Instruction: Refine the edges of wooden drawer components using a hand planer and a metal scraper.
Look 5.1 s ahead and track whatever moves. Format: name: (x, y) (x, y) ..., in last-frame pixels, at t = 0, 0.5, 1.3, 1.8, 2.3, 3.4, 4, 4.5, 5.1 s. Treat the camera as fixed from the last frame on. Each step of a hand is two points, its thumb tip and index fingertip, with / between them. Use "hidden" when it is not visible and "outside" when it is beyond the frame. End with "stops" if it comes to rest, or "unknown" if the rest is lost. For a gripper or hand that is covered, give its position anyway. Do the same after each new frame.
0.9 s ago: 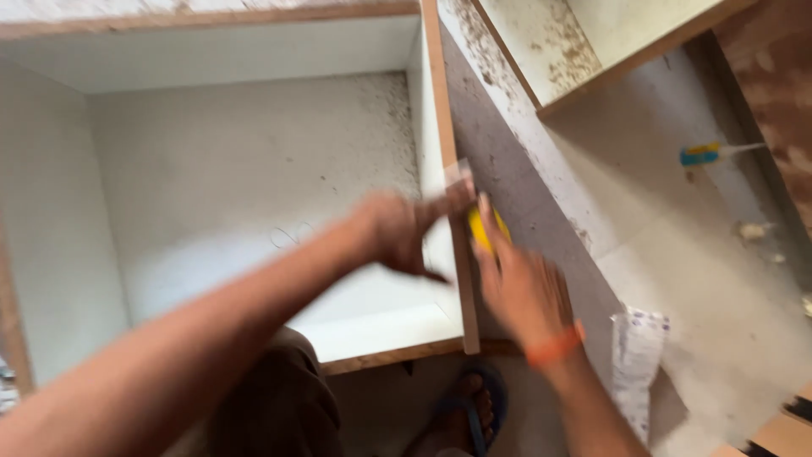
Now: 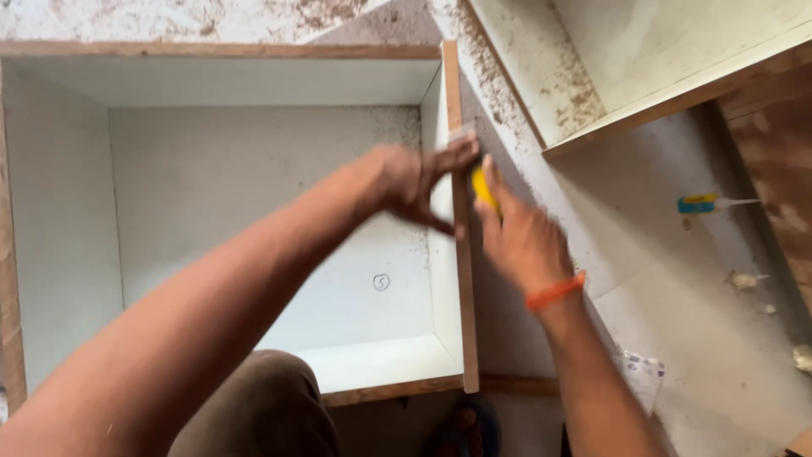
metal scraper blade with yellow grip: (483, 185) (492, 188) (600, 301) outside outside outside outside stops
left hand: (460, 247)/(475, 154) (461, 232)/(478, 137) (476, 243)/(489, 238) (475, 395)/(474, 378) (471, 404)/(463, 386) (487, 347)/(485, 325) outside/(461, 436) outside/(462, 431) outside/(463, 427)
right hand: (476, 200)/(489, 151) (483, 194)/(492, 147) (585, 318)/(615, 277) outside/(548, 448) outside/(523, 439) outside/(523, 443) outside/(484, 436) stops

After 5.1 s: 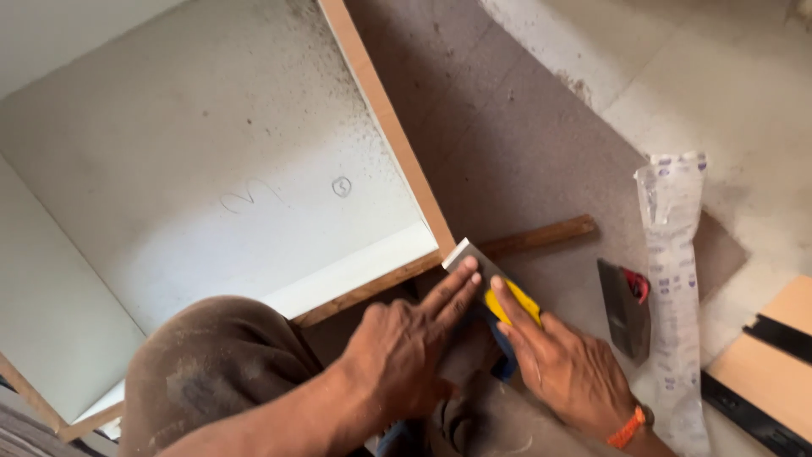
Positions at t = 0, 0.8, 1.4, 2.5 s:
metal scraper blade with yellow grip: (510, 300) (504, 277) (495, 262) (500, 274)
left hand: (452, 405)/(470, 274) (448, 383)/(464, 256) (434, 371)/(460, 236) (431, 380)/(461, 242)
right hand: (508, 336)/(502, 274) (504, 319)/(496, 254) (496, 304)/(490, 238) (496, 300)/(488, 237)

